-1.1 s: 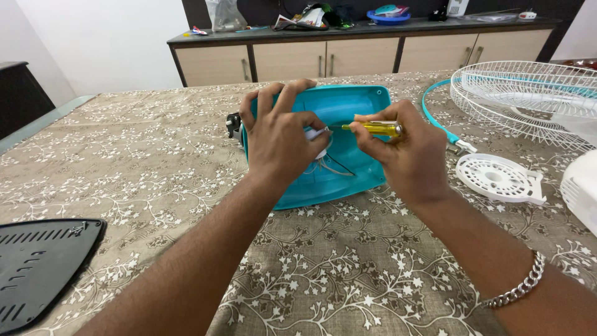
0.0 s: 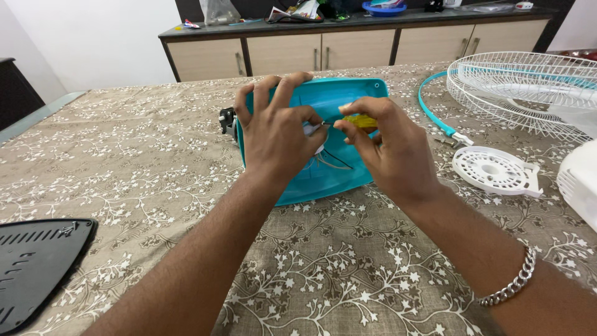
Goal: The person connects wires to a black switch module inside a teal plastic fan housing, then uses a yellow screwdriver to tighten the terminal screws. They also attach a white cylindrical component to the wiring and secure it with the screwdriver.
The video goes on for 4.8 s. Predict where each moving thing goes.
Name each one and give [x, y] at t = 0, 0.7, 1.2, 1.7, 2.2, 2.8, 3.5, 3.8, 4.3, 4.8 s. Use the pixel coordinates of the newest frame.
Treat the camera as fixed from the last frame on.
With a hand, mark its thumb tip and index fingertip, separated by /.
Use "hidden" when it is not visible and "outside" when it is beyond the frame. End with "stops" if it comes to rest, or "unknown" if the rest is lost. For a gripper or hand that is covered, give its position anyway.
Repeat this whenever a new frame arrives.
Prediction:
yellow screwdriver: [360, 122] [348, 125] [344, 120] [335, 126] [341, 123] [338, 127] [345, 125] [340, 126] [337, 124] [334, 127]
right hand: [337, 128]/[354, 103] [351, 136]/[339, 97] [352, 133]/[343, 100] [346, 135]/[330, 112] [346, 136]/[336, 104] [345, 142]/[336, 114] [354, 140]/[345, 106] [344, 137]/[340, 111] [341, 146]/[333, 124] [349, 136]/[334, 113]

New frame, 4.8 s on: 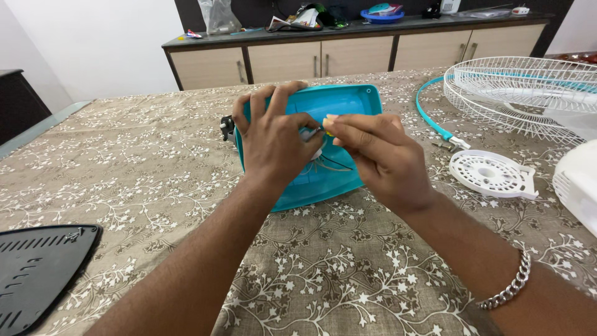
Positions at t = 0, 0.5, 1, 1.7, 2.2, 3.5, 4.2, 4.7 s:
yellow screwdriver: [330, 133] [341, 132] [329, 130] [351, 133] [333, 128] [337, 130] [333, 130] hidden
right hand: [345, 141]/[329, 119] [345, 145]/[336, 110] [324, 148]/[320, 136] [355, 148]/[347, 114] [345, 142]/[337, 130] [339, 137]/[332, 115] [346, 139]/[338, 126] [337, 152]/[324, 136]

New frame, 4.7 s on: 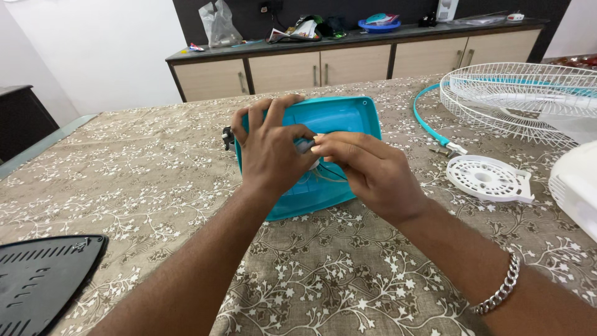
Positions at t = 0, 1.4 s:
right hand: [333, 161]/[320, 147] [423, 95]/[429, 89]

